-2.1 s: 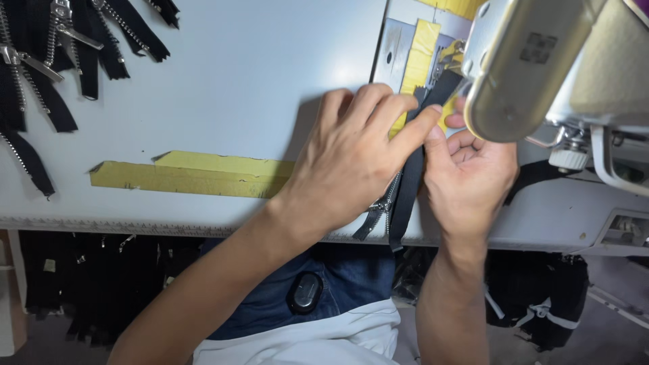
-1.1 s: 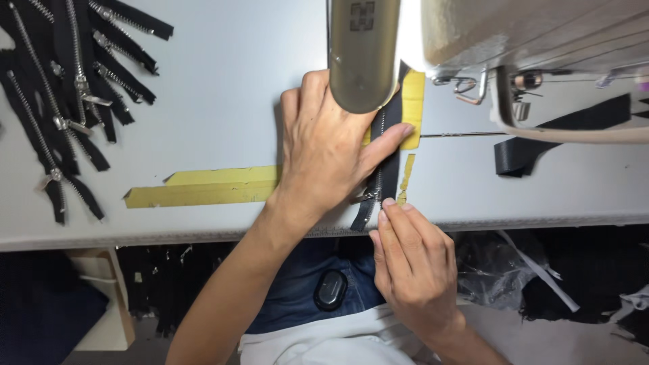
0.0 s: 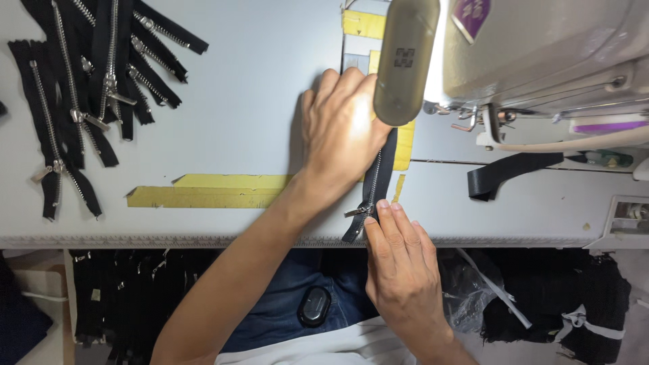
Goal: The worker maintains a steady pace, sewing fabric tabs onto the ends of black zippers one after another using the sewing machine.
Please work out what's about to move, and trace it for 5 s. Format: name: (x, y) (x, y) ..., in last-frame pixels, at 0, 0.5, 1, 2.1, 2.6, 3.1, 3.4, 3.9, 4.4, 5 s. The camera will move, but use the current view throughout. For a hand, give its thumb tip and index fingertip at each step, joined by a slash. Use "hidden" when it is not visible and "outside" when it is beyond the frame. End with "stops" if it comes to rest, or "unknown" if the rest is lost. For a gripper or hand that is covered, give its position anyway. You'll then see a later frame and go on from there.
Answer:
black zipper with metal teeth: (379, 167) (379, 167) (380, 166) (381, 167) (376, 147) (372, 178) (378, 169) (379, 167) (380, 163) (383, 162)
black fabric strip: (387, 162) (386, 160) (387, 158) (388, 165) (376, 152) (386, 176) (390, 172) (387, 171) (390, 156) (395, 155)
left hand: (398, 112)/(379, 94) (395, 103)/(371, 108) (382, 96)/(362, 97) (381, 129)/(367, 131) (369, 84)/(348, 95) (391, 143)/(389, 136) (390, 128)/(387, 134) (400, 115)/(393, 127) (393, 109)/(381, 122) (402, 116)/(392, 119)
right hand: (377, 244)/(369, 220) (367, 217)/(375, 194) (364, 213)/(376, 192) (368, 163)/(397, 128) (374, 170)/(389, 147) (381, 179)/(413, 157) (394, 179)/(412, 155) (386, 182)/(409, 170) (384, 182)/(385, 165) (386, 184)/(388, 164)

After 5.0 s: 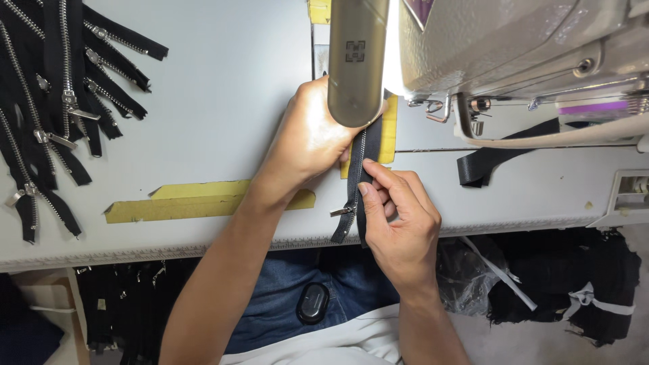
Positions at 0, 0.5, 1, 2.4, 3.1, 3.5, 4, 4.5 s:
black zipper with metal teeth: (361, 160) (359, 164) (355, 179) (351, 199) (350, 201) (351, 206) (356, 203) (352, 170)
black fabric strip: (372, 152) (369, 147) (368, 145) (361, 217) (361, 220) (363, 219) (367, 216) (357, 183)
left hand: (376, 111)/(366, 115) (385, 99)/(364, 90) (348, 117)/(356, 111) (357, 132)/(356, 138) (354, 132)/(354, 135) (352, 143)/(362, 127) (354, 143)/(374, 107) (348, 130)/(350, 128)
right hand: (366, 183)/(366, 162) (366, 182)/(367, 153) (364, 181)/(359, 157) (362, 182)/(356, 157) (362, 181)/(356, 153) (364, 180)/(357, 155) (366, 176)/(359, 155) (361, 152)/(360, 138)

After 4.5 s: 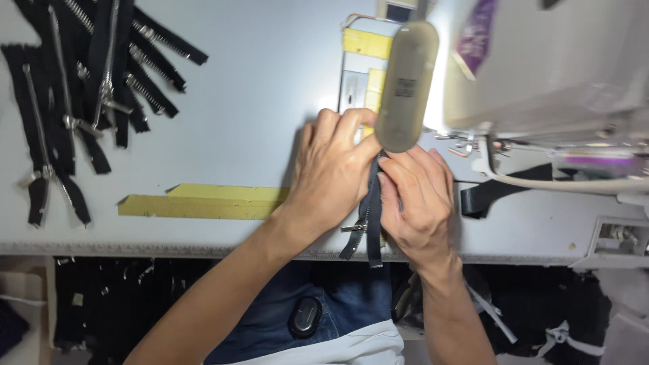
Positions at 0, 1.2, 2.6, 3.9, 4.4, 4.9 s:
black zipper with metal teeth: (371, 191) (374, 194) (371, 188) (376, 182) (385, 183) (382, 180)
black fabric strip: (375, 203) (373, 204) (376, 193) (385, 184) stops
left hand: (373, 153)/(374, 151) (374, 140)/(371, 137) (376, 143)/(375, 138) (365, 228)/(368, 211) (381, 236)/(379, 246) (379, 233)/(380, 248)
right hand: (382, 174)/(383, 161) (382, 168)/(381, 162) (391, 161)/(383, 150) (367, 250)/(377, 242) (386, 261)/(397, 260) (380, 264)/(399, 256)

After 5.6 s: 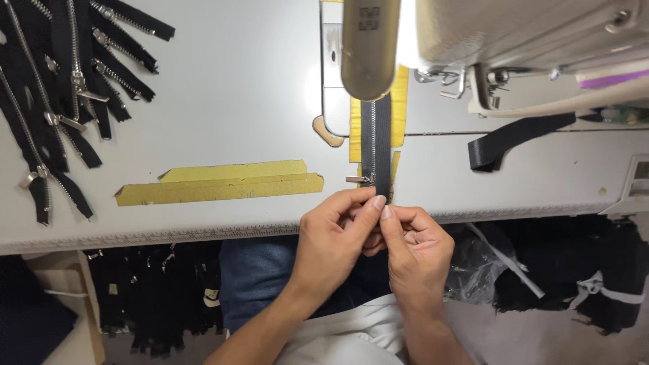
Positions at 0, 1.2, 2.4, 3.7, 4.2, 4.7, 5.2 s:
black zipper with metal teeth: (372, 137) (364, 126) (355, 143) (359, 134) stops
black fabric strip: (383, 140) (374, 129) (366, 150) (370, 134) stops
left hand: (379, 205)/(379, 196) (365, 190)/(366, 215) (351, 102)/(368, 82) (357, 103)/(361, 82) (353, 99)/(352, 90) (356, 106)/(361, 85) (363, 101)/(364, 89)
right hand: (386, 210)/(378, 218) (388, 150)/(383, 142) (368, 148)/(357, 137) (414, 119)/(398, 101) (367, 120)/(366, 95) (367, 124)/(368, 99) (372, 123)/(377, 94)

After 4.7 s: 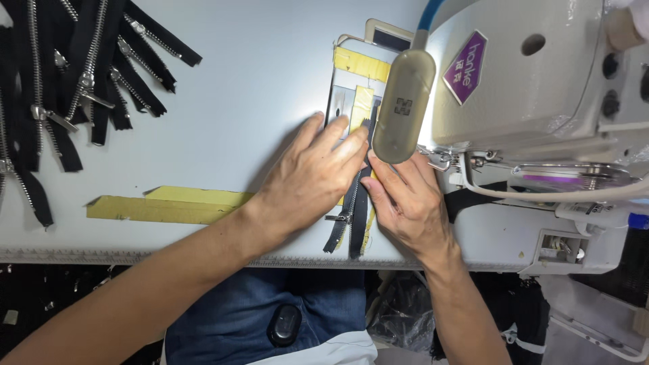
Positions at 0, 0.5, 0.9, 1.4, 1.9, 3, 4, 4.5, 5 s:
black zipper with metal teeth: (355, 185) (357, 184) (357, 185) (357, 189) (357, 187) (367, 175) (360, 176) (361, 176) (362, 196)
black fabric strip: (363, 188) (364, 187) (364, 189) (364, 193) (365, 191) (370, 179) (367, 181) (372, 180) (367, 203)
left hand: (357, 160)/(365, 145) (364, 157)/(365, 147) (359, 157)/(364, 149) (366, 159)/(364, 148) (360, 156)/(362, 145) (363, 165)/(356, 150) (352, 199)/(339, 202) (350, 198)/(333, 206) (363, 176)/(372, 169)
right hand: (365, 176)/(368, 157) (368, 177)/(377, 154) (371, 178)/(379, 152) (372, 180)/(371, 153) (370, 178)/(370, 145) (370, 187)/(373, 157) (352, 237)/(378, 215) (367, 233)/(369, 219) (359, 235)/(364, 217)

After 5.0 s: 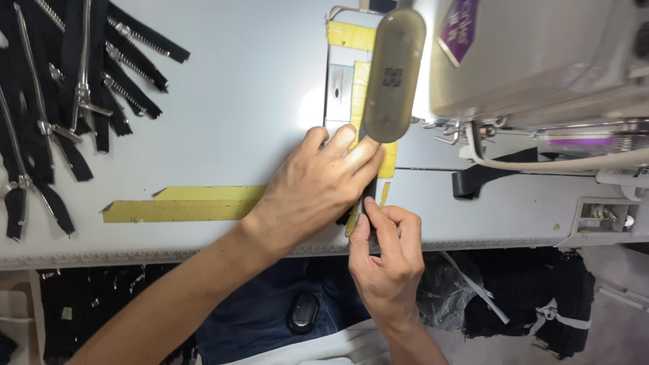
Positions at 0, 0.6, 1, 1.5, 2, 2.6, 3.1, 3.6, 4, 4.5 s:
black zipper with metal teeth: (365, 177) (376, 165) (372, 165) (351, 148) (351, 151) (359, 146) (365, 145) (366, 156) (367, 167) (366, 164)
black fabric strip: (371, 185) (385, 172) (381, 168) (393, 150) (383, 145) (367, 136) (371, 147) (374, 165) (376, 174) (375, 172)
left hand: (363, 155)/(373, 147) (374, 160)/(377, 152) (366, 163)/(367, 156) (346, 151)/(344, 157) (340, 157)/(342, 158) (343, 154)/(343, 157) (356, 152)/(370, 132) (357, 147)/(376, 136) (369, 143)/(362, 131) (368, 139)/(364, 128)
right hand: (366, 218)/(370, 199) (392, 168)/(393, 150) (385, 176)/(403, 150) (404, 173)/(412, 156) (387, 167)/(401, 151) (376, 181)/(371, 160) (363, 187)/(368, 159) (384, 177)/(384, 153) (385, 158)/(381, 145) (389, 153)/(374, 145)

